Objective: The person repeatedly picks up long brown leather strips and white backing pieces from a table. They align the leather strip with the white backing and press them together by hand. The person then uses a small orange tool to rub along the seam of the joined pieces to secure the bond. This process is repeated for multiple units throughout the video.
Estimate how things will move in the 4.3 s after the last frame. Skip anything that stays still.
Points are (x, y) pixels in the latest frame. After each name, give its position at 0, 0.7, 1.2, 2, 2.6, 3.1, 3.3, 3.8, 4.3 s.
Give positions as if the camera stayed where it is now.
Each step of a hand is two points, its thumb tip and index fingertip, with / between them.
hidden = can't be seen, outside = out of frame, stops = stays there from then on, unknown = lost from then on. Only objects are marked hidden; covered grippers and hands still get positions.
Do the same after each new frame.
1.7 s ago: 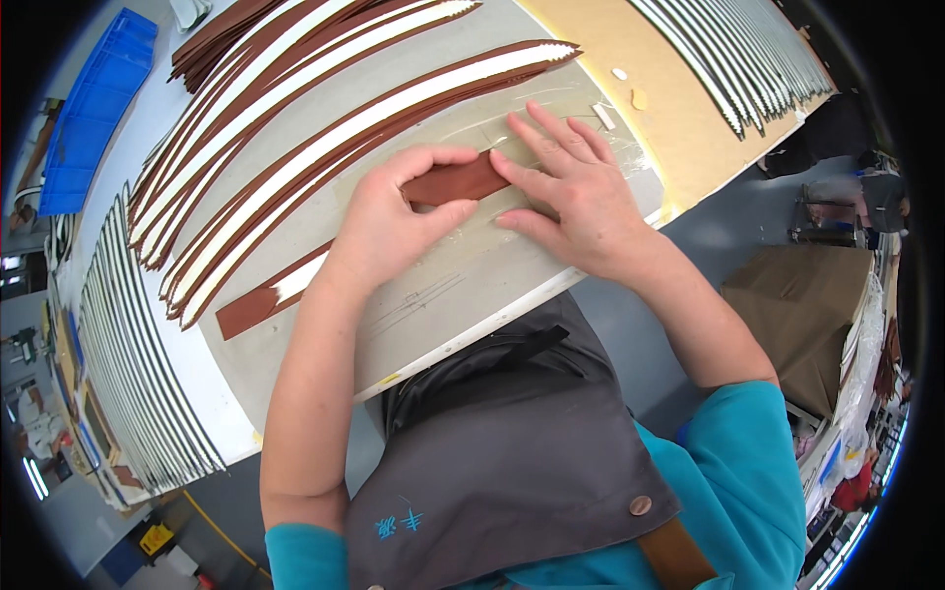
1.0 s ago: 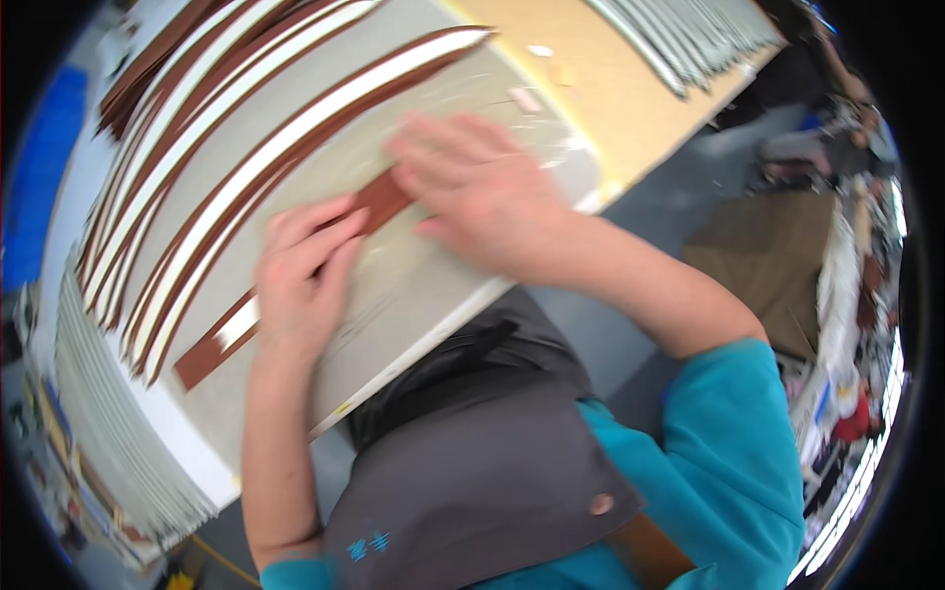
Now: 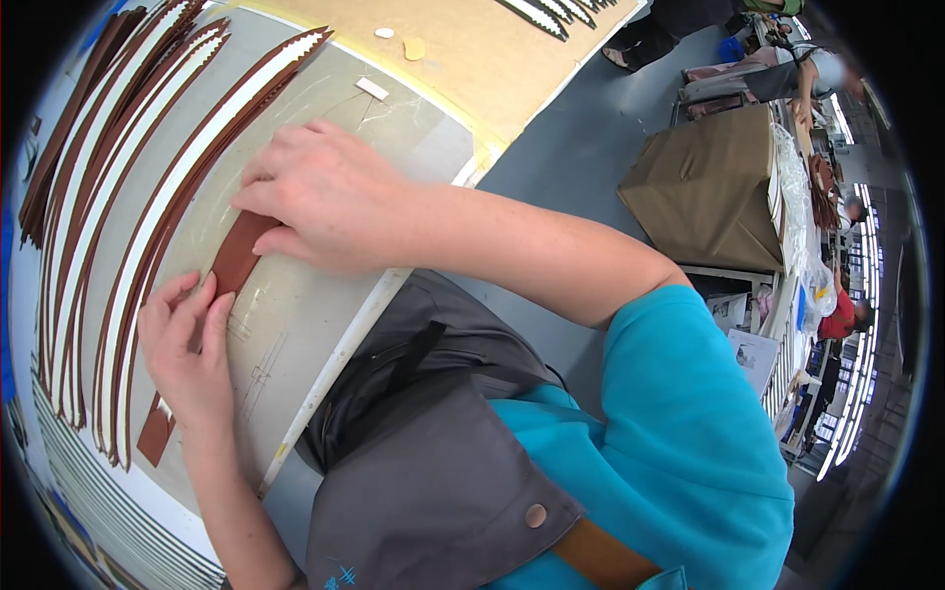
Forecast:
brown leather strip with square folded ends: (211, 302) (202, 308) (211, 332) (205, 328) (207, 347) (210, 354) (212, 354) (211, 361) (210, 352)
left hand: (222, 300)/(207, 274) (226, 288)/(212, 269) (249, 308)/(241, 275) (249, 311)/(242, 274) (247, 307)/(245, 268) (253, 314)/(247, 267) (283, 337)/(251, 286) (289, 342)/(238, 298) (273, 328)/(238, 285)
right hand: (276, 246)/(256, 210) (287, 210)/(269, 187) (331, 244)/(285, 206) (314, 246)/(281, 215) (296, 206)/(277, 194) (301, 202)/(277, 199) (305, 200)/(278, 197) (307, 196)/(280, 194) (306, 201)/(267, 178)

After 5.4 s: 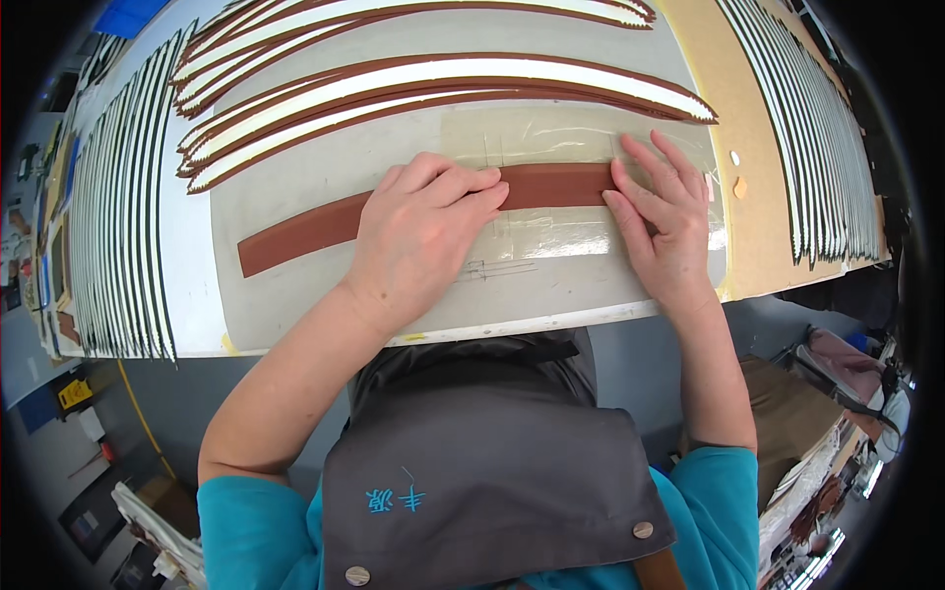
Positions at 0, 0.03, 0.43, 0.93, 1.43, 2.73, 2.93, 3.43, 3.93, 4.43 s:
brown leather strip with square folded ends: (421, 198) (421, 199) (427, 192) (431, 194) (434, 199) (447, 205) (447, 203) (453, 198) (450, 201) (466, 32)
small flat orange tool: (740, 187) (740, 187) (740, 187) (745, 198) (749, 208) (520, 155) (521, 154) (538, 202) (551, 204) (738, 214)
left hand: (484, 215)/(500, 191) (485, 216)/(500, 191) (490, 213)/(501, 189) (480, 211)/(492, 190) (490, 213)/(504, 192) (495, 212)/(507, 194) (495, 212)/(509, 194) (494, 211)/(506, 193) (493, 213)/(506, 197) (373, 197)/(378, 174)
right hand: (611, 194)/(614, 169) (611, 195)/(614, 169) (617, 194)/(618, 163) (715, 168)/(722, 151) (741, 186)/(750, 189) (527, 149)/(537, 147) (527, 149)/(538, 147) (541, 184)/(554, 180) (535, 202)/(542, 192) (739, 195)/(743, 189)

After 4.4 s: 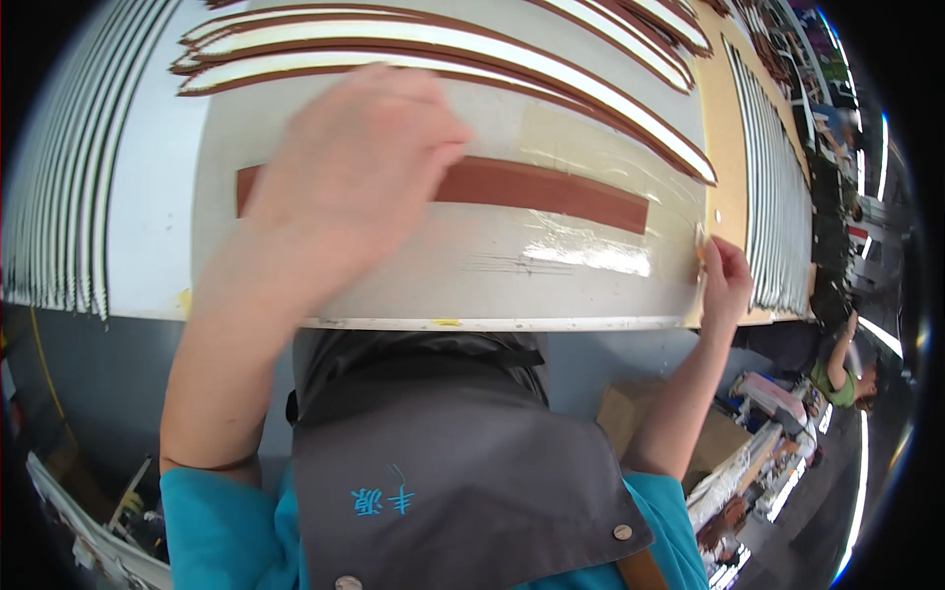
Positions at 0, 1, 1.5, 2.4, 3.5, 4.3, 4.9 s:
pointed brown leather strip with white backing: (465, 41) (465, 41) (463, 89) (437, 137) (511, 179) (509, 185) (504, 190)
left hand: (432, 160)/(443, 137) outside (378, 85)/(378, 44) (295, 124)/(307, 101) (531, 251)/(566, 215) (577, 201)/(599, 194) (580, 216)/(617, 208)
right hand: (708, 239)/(711, 235) (673, 104)/(681, 89) (627, 161)/(642, 123) (630, 221)/(651, 176) (647, 257)/(670, 230) (659, 254)/(672, 231) (658, 250)/(671, 229)

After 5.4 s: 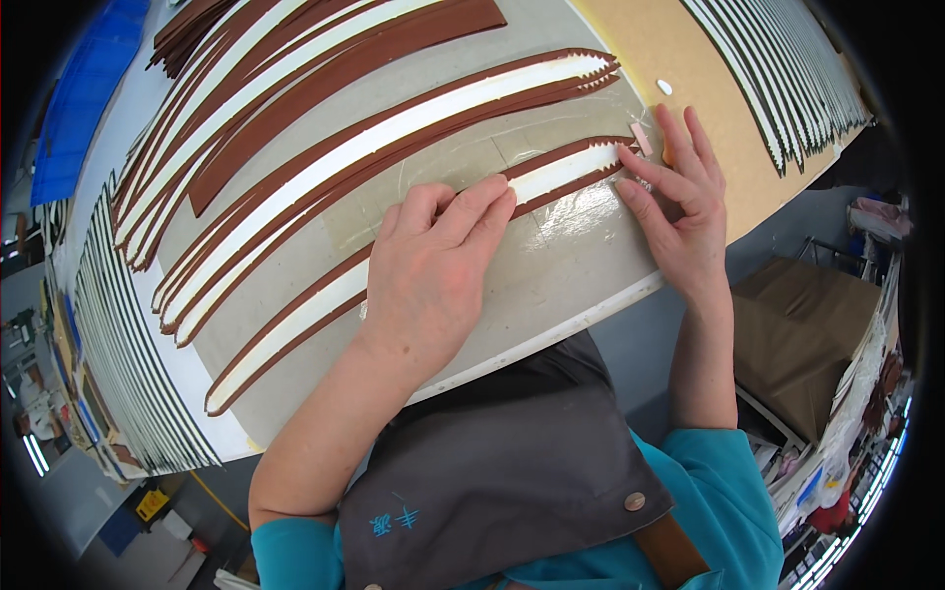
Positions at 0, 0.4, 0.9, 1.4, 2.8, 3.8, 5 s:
pointed brown leather strip with white backing: (406, 248) (387, 255) (381, 248) (377, 250) (345, 279) stops
left hand: (465, 246)/(505, 197) (473, 241)/(508, 195) (480, 221)/(517, 186) (503, 212)/(517, 180) (488, 243)/(456, 166) (487, 228)/(476, 184) (468, 241)/(474, 193)
right hand: (621, 186)/(622, 151) (620, 155)/(622, 116) (553, 166)/(558, 147) (538, 172)/(541, 172) (495, 232)/(484, 172) (514, 209)/(512, 191) (515, 270)/(499, 199)

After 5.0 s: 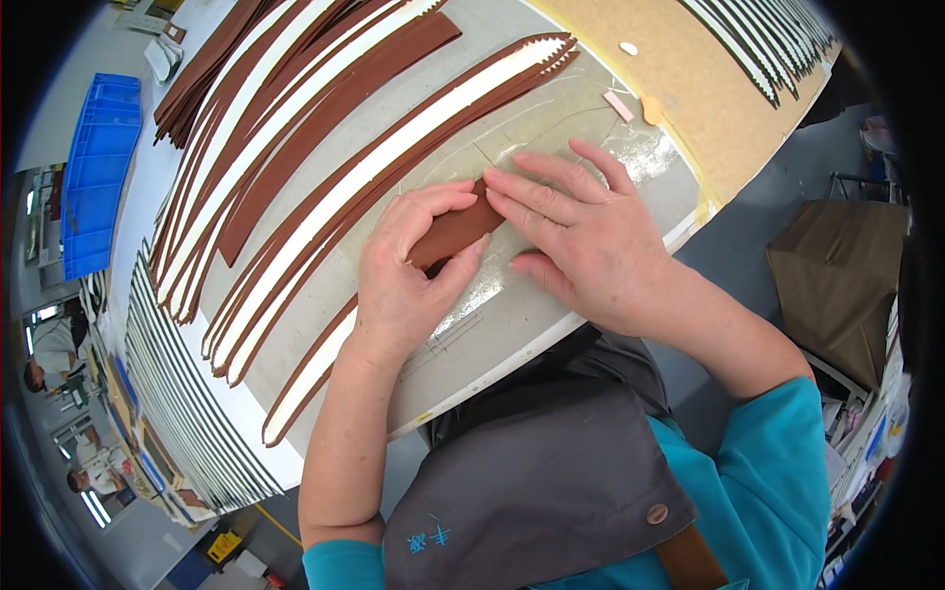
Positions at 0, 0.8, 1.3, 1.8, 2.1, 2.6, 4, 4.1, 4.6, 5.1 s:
pointed brown leather strip with white backing: (369, 302) (362, 311) (361, 311) (359, 317) (361, 313) (358, 322) (358, 295) (354, 297) (358, 298) (339, 298)
left hand: (477, 243)/(470, 197) (451, 248)/(453, 219) (458, 251)/(465, 219) (444, 258)/(449, 230) (443, 267)/(457, 236) (435, 291)/(437, 248) (428, 271)/(428, 229) (426, 274)/(427, 232) (422, 287)/(430, 238) (420, 293)/(421, 239)
right hand: (529, 262)/(494, 197) (527, 236)/(504, 190) (520, 246)/(490, 190) (531, 222)/(496, 183) (533, 219)/(498, 185) (541, 224)/(496, 188) (538, 237)/(509, 184) (535, 240)/(509, 186) (538, 241)/(507, 193) (536, 244)/(489, 188)

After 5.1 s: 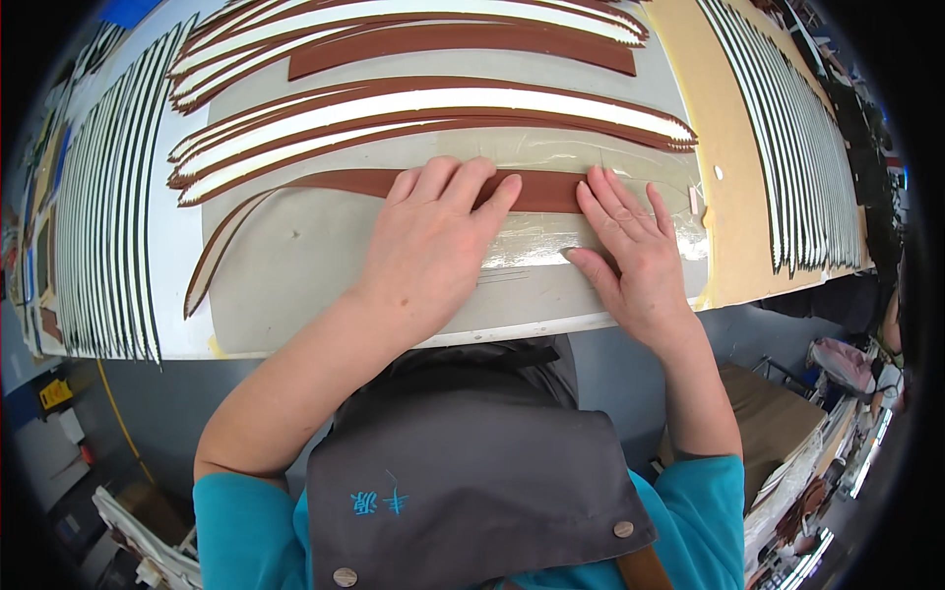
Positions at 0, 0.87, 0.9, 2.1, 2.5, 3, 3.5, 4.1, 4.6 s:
pointed brown leather strip with white backing: (381, 183) (375, 198) (375, 197) (420, 197) (395, 195) (382, 192) stops
small flat orange tool: (709, 220) (709, 220) (709, 220) hidden (711, 221) (525, 160) (527, 159) (526, 157) (531, 199)
left hand: (466, 227)/(504, 184) (440, 238)/(479, 205) (448, 232)/(483, 201) (453, 231)/(476, 193) (470, 232)/(490, 189) (490, 227)/(500, 191) (486, 228)/(501, 195) (488, 226)/(500, 194) (472, 223)/(497, 191)
right hand: (578, 251)/(580, 187) (574, 248)/(580, 186) (574, 248)/(580, 187) (651, 223)/(666, 192) (703, 215)/(712, 211) (521, 157)/(534, 149) (519, 159)/(533, 155) (519, 156)/(533, 154) (528, 190)/(544, 184)

